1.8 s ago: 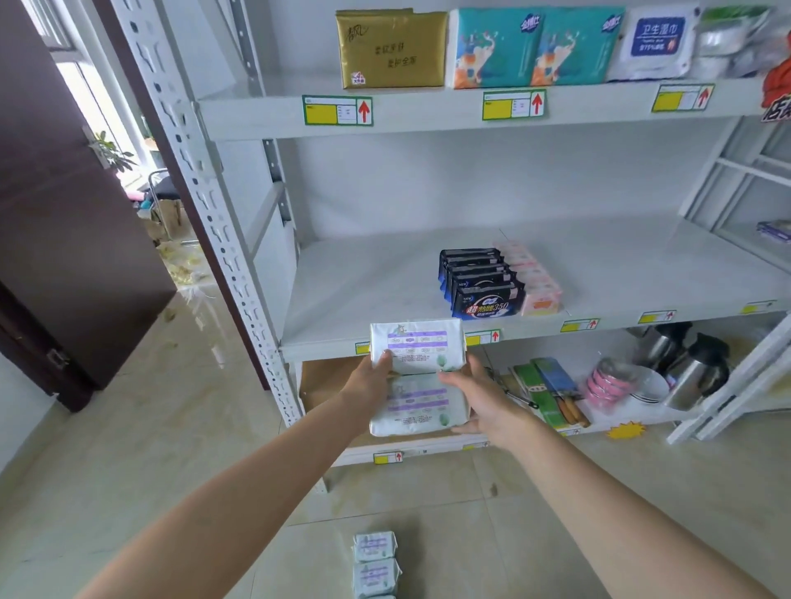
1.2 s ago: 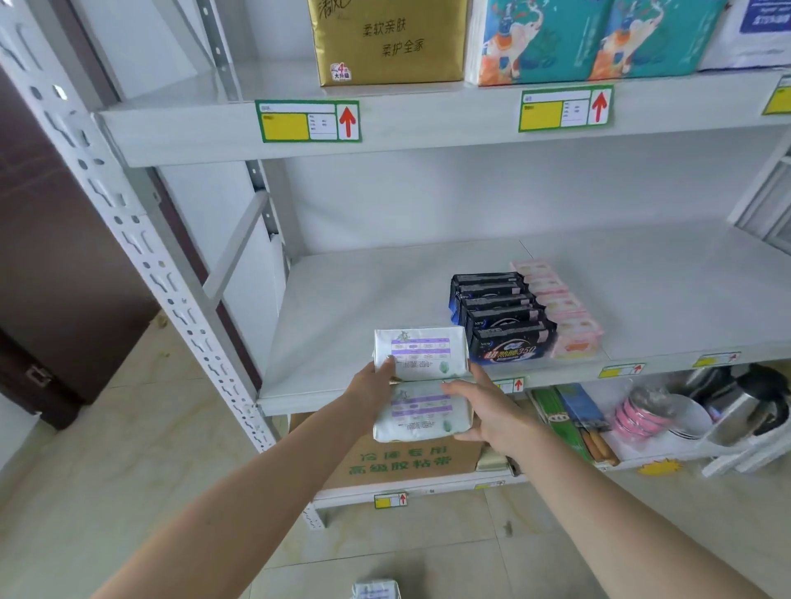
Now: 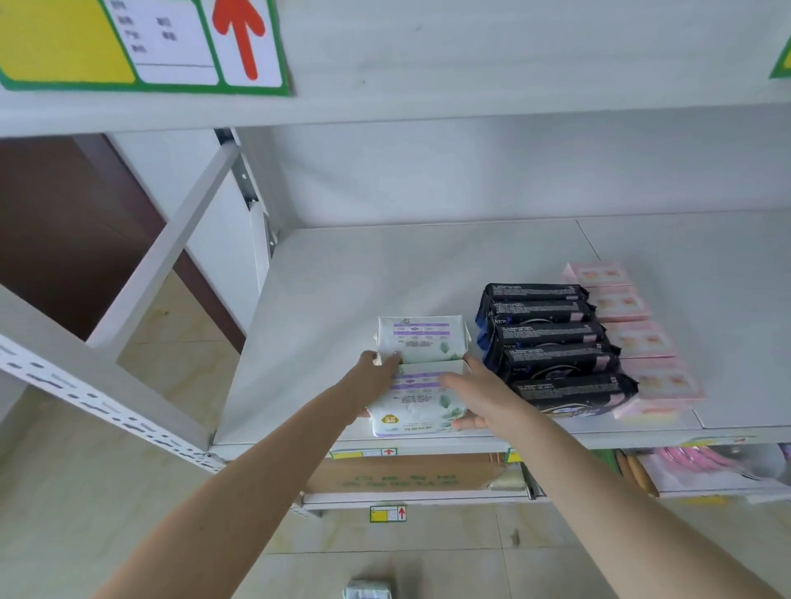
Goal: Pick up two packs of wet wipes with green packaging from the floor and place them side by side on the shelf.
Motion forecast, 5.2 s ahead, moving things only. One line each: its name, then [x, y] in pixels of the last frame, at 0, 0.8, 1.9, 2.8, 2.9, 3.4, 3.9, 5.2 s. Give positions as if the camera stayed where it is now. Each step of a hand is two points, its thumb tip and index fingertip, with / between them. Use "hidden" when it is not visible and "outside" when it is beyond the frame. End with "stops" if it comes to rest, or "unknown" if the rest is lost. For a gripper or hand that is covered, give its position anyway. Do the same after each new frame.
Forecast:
pair of pale green wet wipe packs: [420, 373] [420, 358] [422, 297] [431, 280] stops
left hand: [398, 350]/[383, 355] [408, 407]/[421, 327] [410, 327]/[414, 258] [314, 416]/[316, 415] [283, 464]/[282, 469] outside outside outside
right hand: [439, 378]/[441, 361] [446, 391]/[436, 325] [442, 307]/[432, 260] [369, 407]/[386, 355] [354, 458]/[377, 402] outside outside outside

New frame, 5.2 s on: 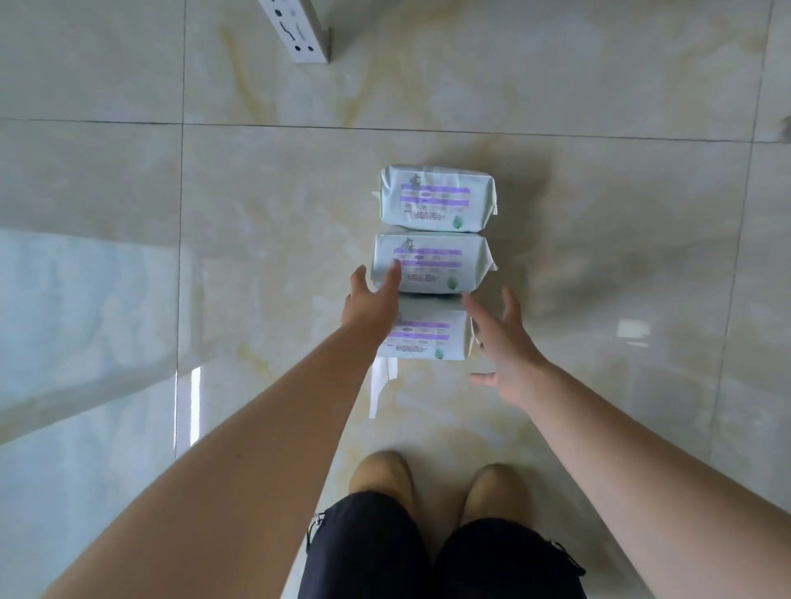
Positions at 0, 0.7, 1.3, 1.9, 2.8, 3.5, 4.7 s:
pair of pale green wet wipe packs: [426, 296] [434, 312] [440, 216] hidden hidden hidden hidden
left hand: [395, 261]/[365, 262] [396, 263]/[403, 284] [338, 154]/[366, 203] unknown
right hand: [461, 291]/[506, 282] [452, 311]/[451, 306] [542, 153]/[525, 145] unknown

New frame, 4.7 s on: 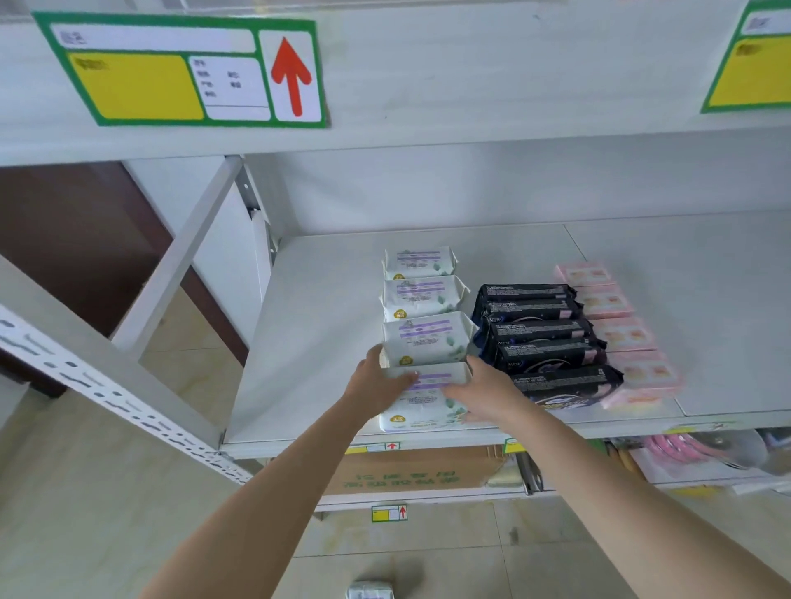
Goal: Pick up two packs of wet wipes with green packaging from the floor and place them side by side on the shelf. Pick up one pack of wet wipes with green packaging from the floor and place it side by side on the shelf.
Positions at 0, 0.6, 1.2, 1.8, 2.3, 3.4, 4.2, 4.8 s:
pair of pale green wet wipe packs: [424, 368] [428, 364] [429, 345] [428, 323] [425, 317] stops
left hand: [417, 372]/[385, 345] [409, 418]/[423, 343] [416, 389]/[425, 320] [414, 359]/[418, 296] [408, 352]/[401, 309] [324, 562]/[327, 535] outside/[340, 598] [362, 593]/[354, 595]
right hand: [441, 384]/[447, 358] [450, 408]/[439, 340] [451, 374]/[442, 317] [448, 346]/[439, 295] [447, 347]/[443, 292] [400, 573]/[411, 538] outside outside

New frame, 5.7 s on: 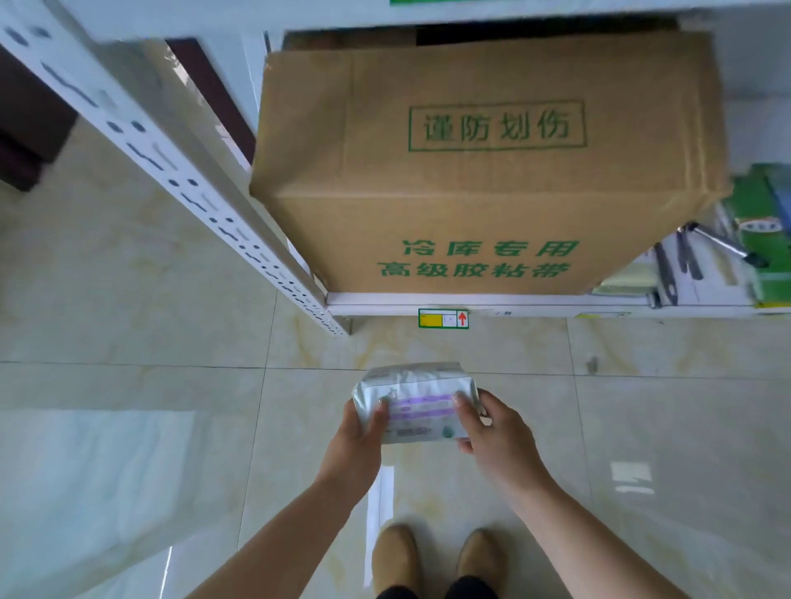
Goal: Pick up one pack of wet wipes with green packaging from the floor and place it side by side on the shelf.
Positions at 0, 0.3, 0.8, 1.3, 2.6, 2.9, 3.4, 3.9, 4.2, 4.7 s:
single pale green wet wipe pack: [417, 404] [420, 372] hidden hidden hidden hidden outside outside outside outside
left hand: [383, 395]/[381, 390] [362, 346]/[363, 337] unknown
right hand: [455, 390]/[449, 405] [487, 354]/[475, 373] unknown

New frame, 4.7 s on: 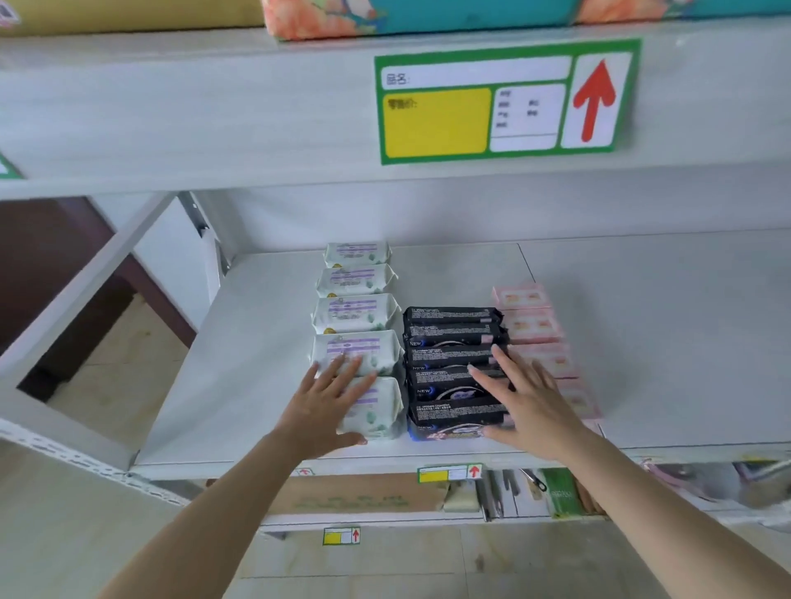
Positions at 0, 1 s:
right hand: [476, 424]/[474, 359] [560, 383]/[568, 353]

